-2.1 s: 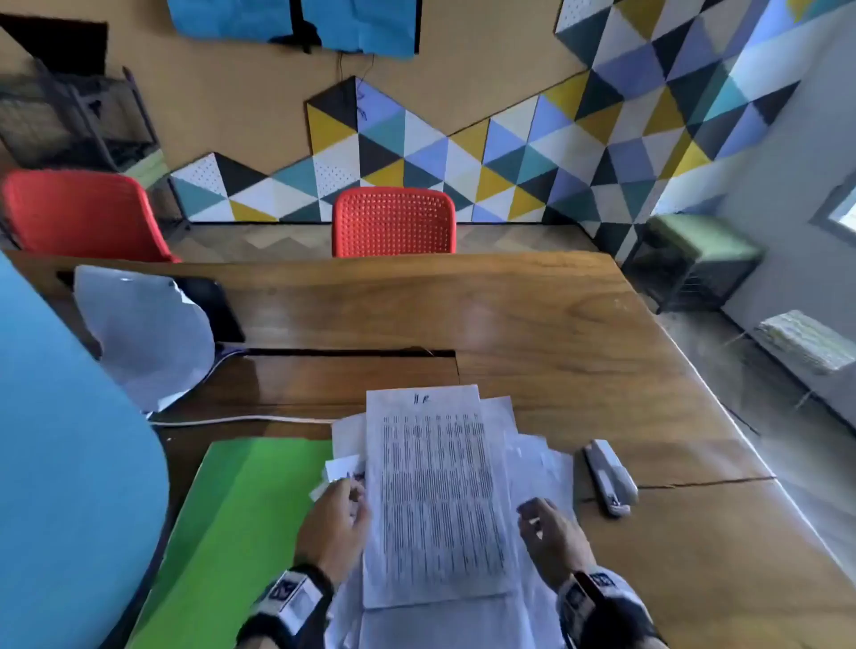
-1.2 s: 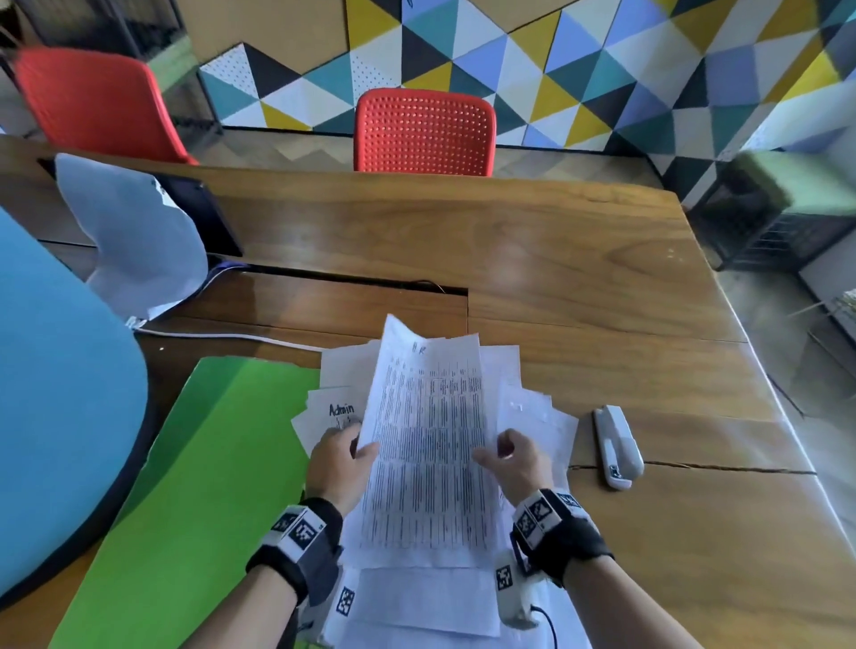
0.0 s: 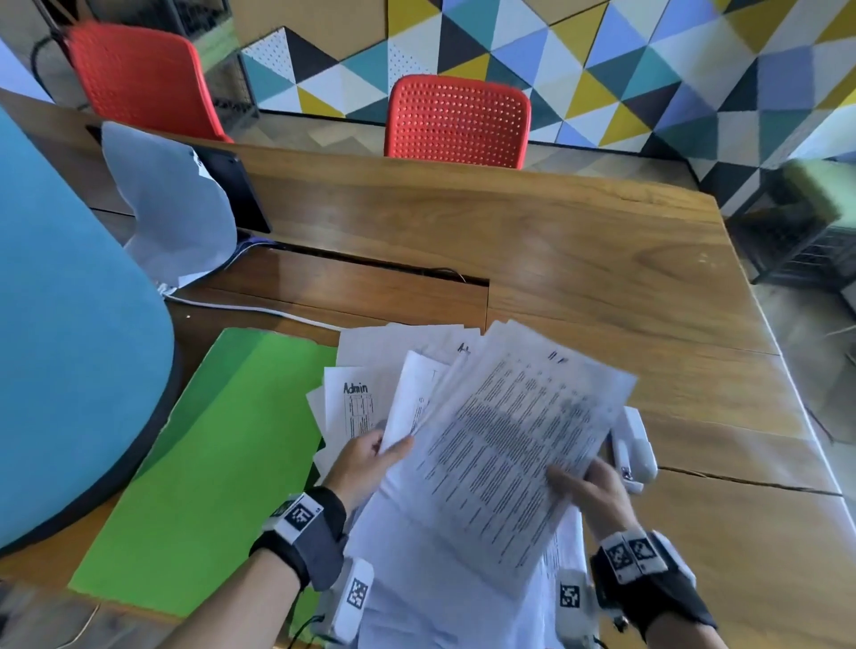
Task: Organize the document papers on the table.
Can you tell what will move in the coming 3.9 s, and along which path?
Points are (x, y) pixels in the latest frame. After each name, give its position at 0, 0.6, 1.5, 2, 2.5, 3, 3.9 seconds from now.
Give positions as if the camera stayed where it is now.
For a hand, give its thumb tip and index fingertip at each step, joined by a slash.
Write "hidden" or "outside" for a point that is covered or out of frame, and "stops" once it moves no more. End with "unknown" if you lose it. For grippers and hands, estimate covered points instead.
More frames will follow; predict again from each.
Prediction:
stack of printed document papers: (506, 452) (533, 457) (525, 472) (515, 486) (506, 500) (515, 503) (508, 489)
left hand: (412, 439)/(405, 448) (459, 477)/(478, 452) (489, 461)/(476, 442) (390, 444)/(375, 445) (434, 477)/(432, 455) (402, 433)/(389, 457) (408, 428)/(394, 439)
right hand: (546, 471)/(549, 459) (546, 505)/(538, 480) (562, 502)/(559, 482) unknown

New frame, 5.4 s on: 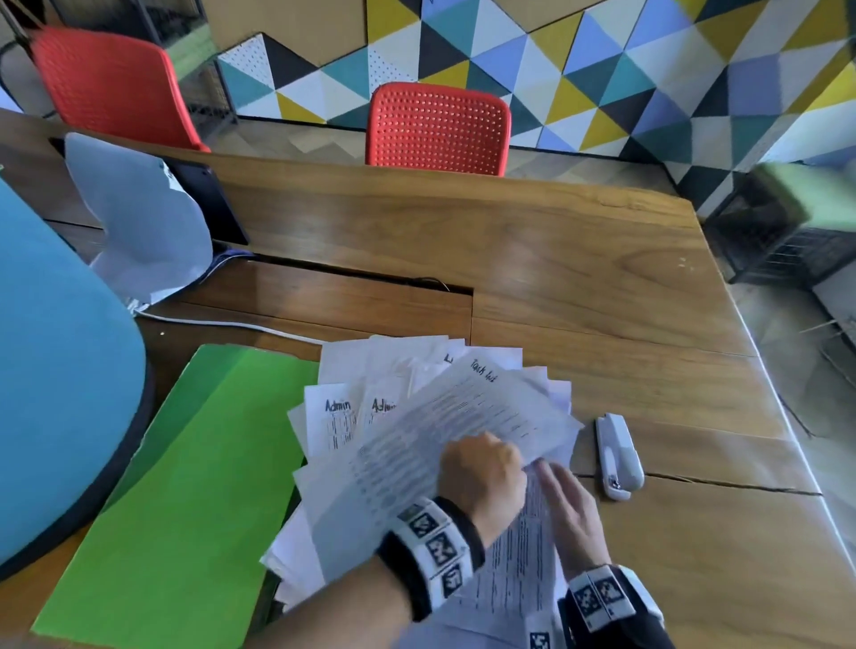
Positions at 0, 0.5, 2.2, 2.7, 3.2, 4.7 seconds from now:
stack of printed document papers: (461, 495) (466, 494) (467, 514) (468, 516) (461, 517) (453, 566)
left hand: (512, 514)/(491, 507) (360, 431)/(357, 425) (396, 468)/(387, 458) (407, 473)/(398, 443) (388, 424)/(426, 484) (421, 534)/(427, 502)
right hand: (539, 463)/(527, 458) (538, 488)/(537, 493) (547, 526)/(526, 493) (532, 527)/(531, 498) (459, 487)/(466, 439) (519, 552)/(528, 497)

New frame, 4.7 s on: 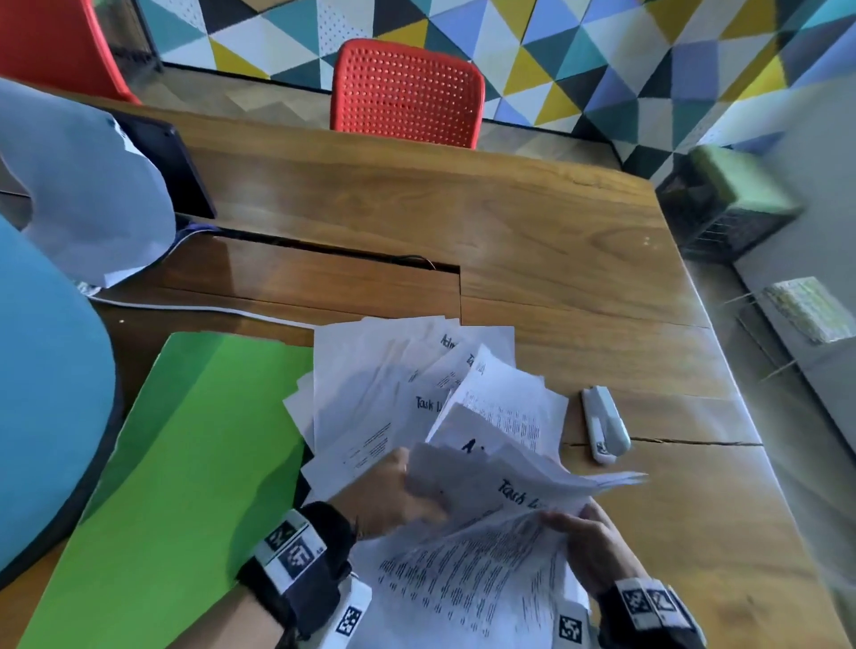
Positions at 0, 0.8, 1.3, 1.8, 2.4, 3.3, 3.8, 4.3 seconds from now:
stack of printed document papers: (475, 542) (489, 508) (483, 529) (491, 470) (468, 521) (455, 481) (489, 493) (476, 487)
left hand: (450, 516)/(447, 484) (435, 504)/(435, 490) (384, 441)/(389, 400) (418, 435)/(415, 423) (360, 430)/(364, 405) (380, 439)/(386, 437) (486, 447)/(461, 480) (424, 437)/(408, 444)
right hand: (534, 522)/(533, 469) (555, 512)/(545, 486) (547, 519)/(545, 503) (563, 475)/(552, 478) (546, 500)/(532, 498) (516, 498)/(516, 464) (526, 511)/(516, 479) (526, 504)/(515, 470)

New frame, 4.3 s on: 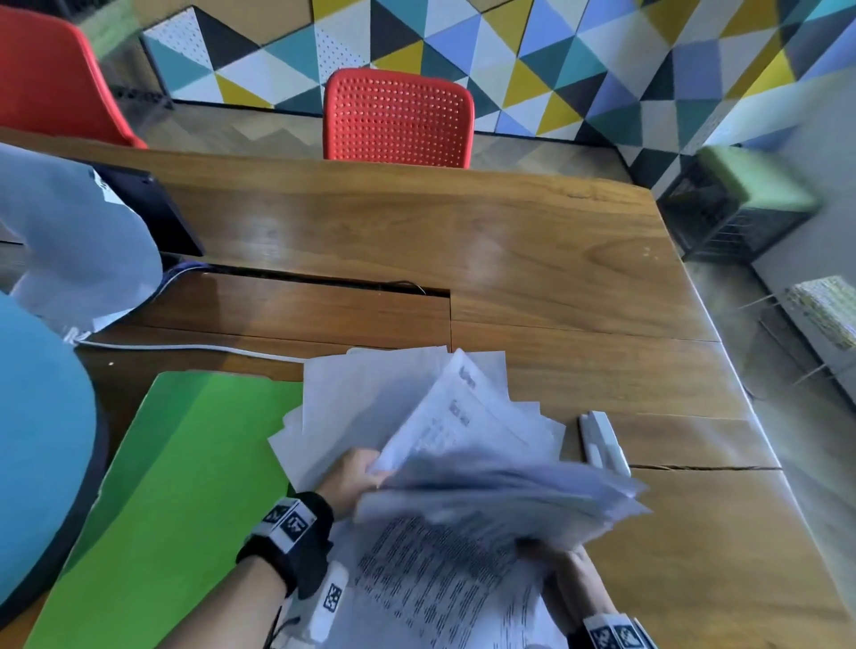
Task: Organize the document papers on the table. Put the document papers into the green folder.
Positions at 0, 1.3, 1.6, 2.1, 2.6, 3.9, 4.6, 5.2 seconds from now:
stack of printed document papers: (461, 529) (449, 363) (383, 309) (473, 373) (445, 382) (451, 393) (454, 389) (472, 374)
left hand: (405, 476)/(390, 484) (400, 387)/(384, 359) (346, 363)/(361, 339) (319, 388)/(322, 369) (363, 382)/(345, 358) (381, 373)/(364, 351) (387, 376)/(373, 355) (452, 327)/(454, 325)
right hand: (516, 545)/(504, 508) (483, 415)/(490, 406) (540, 418)/(554, 383) (589, 413)/(597, 393) (534, 416)/(532, 406) (528, 446)/(543, 417) (579, 399)/(585, 359) (543, 382)/(544, 366)

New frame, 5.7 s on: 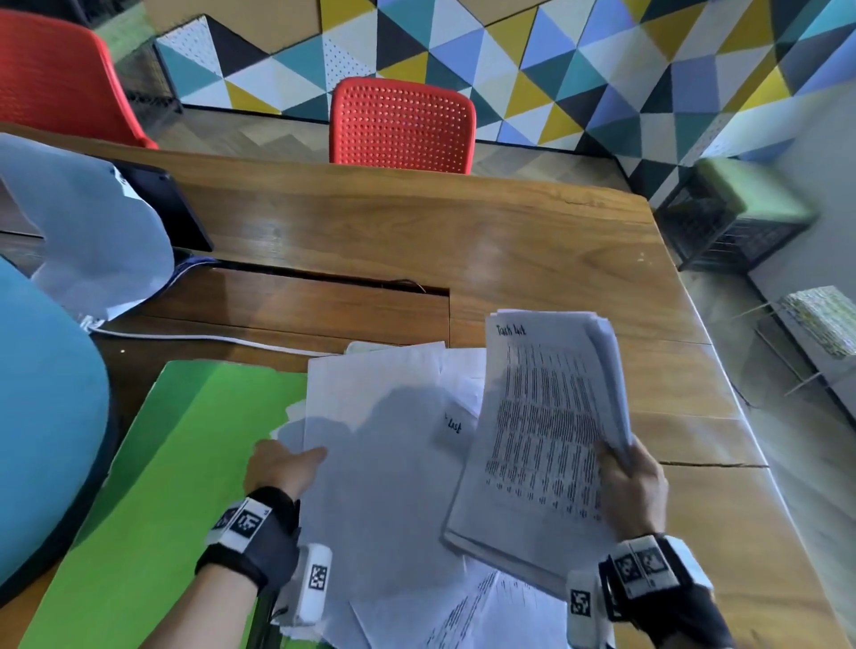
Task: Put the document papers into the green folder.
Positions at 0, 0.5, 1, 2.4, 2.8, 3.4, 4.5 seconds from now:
stack of printed document papers: (542, 442) (530, 452) (522, 454) (452, 413) (463, 425) (485, 447) (450, 511)
left hand: (328, 449)/(283, 457) (330, 464)/(298, 473) (282, 398)/(267, 410) (455, 475)/(448, 458) unknown
right hand: (601, 444)/(600, 442) (584, 464)/(585, 455) (573, 464)/(572, 456) (489, 444)/(484, 440) unknown

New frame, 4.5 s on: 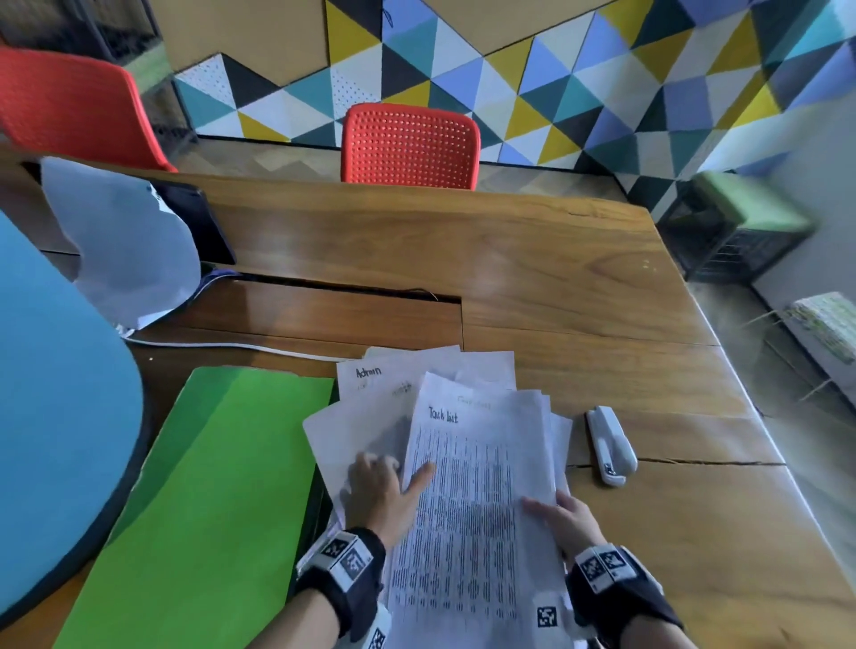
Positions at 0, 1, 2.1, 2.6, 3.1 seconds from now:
stack of printed document papers: (471, 508) (475, 488) hidden hidden hidden
left hand: (425, 462)/(395, 483) (353, 406)/(306, 426) unknown
right hand: (515, 504)/(526, 504) (538, 478)/(535, 476) unknown

